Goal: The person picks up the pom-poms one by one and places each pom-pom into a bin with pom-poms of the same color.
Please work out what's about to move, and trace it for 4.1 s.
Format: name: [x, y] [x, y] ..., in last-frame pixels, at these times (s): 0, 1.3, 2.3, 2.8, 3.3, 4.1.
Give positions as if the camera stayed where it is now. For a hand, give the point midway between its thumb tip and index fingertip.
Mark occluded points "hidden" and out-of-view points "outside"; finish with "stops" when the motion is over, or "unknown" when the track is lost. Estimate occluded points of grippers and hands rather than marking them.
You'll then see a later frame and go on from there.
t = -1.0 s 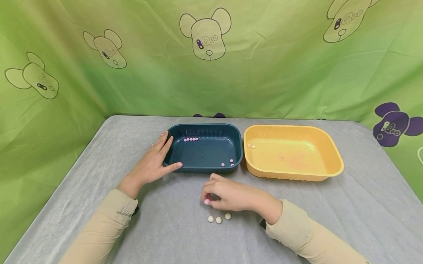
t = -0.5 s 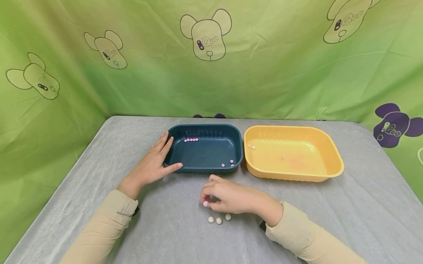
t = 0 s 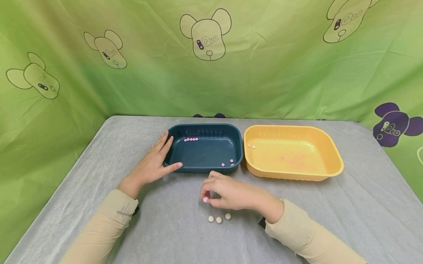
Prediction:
pink pom-pom: [206, 199] [207, 183] [204, 168] [203, 162] [204, 157] [190, 160]
right hand: [215, 201] [216, 185] [213, 170] [213, 163] [214, 158] [220, 152]

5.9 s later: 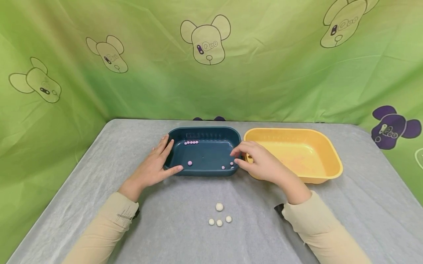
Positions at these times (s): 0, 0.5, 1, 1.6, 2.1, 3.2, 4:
right hand: [244, 159] [254, 165] [269, 170] [289, 169] [302, 167] [324, 164] [329, 168]

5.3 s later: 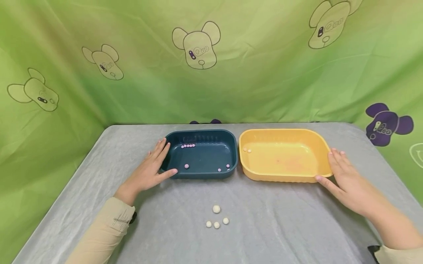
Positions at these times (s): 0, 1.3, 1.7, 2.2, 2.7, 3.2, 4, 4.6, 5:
left hand: [184, 156] [181, 162] [182, 164] [192, 170] [207, 181] [217, 188] [230, 203] [232, 210] [233, 212]

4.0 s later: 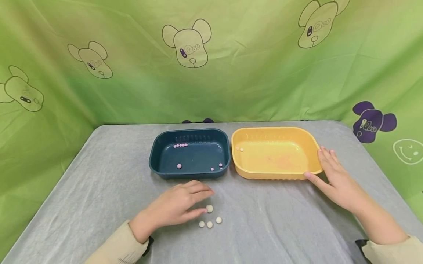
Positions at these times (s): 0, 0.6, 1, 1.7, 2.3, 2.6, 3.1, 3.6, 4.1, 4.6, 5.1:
large white pom-pom: [210, 208] [210, 208] [210, 208] [208, 211] [207, 213] [207, 213] [207, 212] [207, 211] [208, 206] [209, 203] [212, 198]
left hand: [223, 202] [225, 209] [226, 211] [222, 215] [219, 217] [217, 217] [218, 217] [219, 215] [221, 209] [221, 205] [225, 201]

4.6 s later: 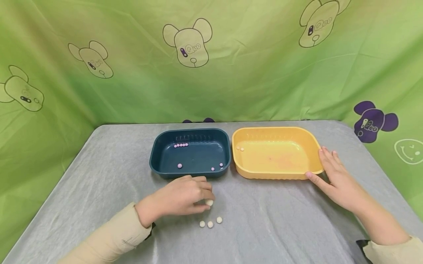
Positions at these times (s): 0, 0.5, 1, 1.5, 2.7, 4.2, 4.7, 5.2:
large white pom-pom: [210, 202] [213, 198] [219, 191] [224, 185] [244, 171] hidden hidden hidden
left hand: [222, 205] [225, 201] [232, 193] [236, 187] [257, 172] [266, 156] [260, 158] [252, 162]

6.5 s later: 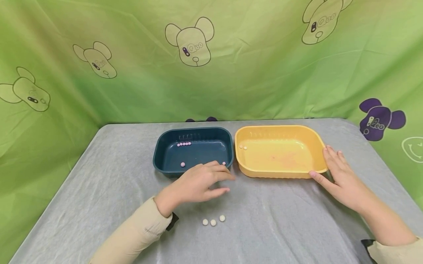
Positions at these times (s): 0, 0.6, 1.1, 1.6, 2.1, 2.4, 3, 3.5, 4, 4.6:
small white pom-pom: [222, 218] [222, 218] [222, 218] [222, 218] [222, 218] [222, 218] [222, 218] [222, 219] [220, 215] [219, 209]
left hand: [243, 186] [240, 200] [240, 210] [240, 217] [238, 222] [237, 221] [234, 223] [234, 224] [233, 220] [232, 213]

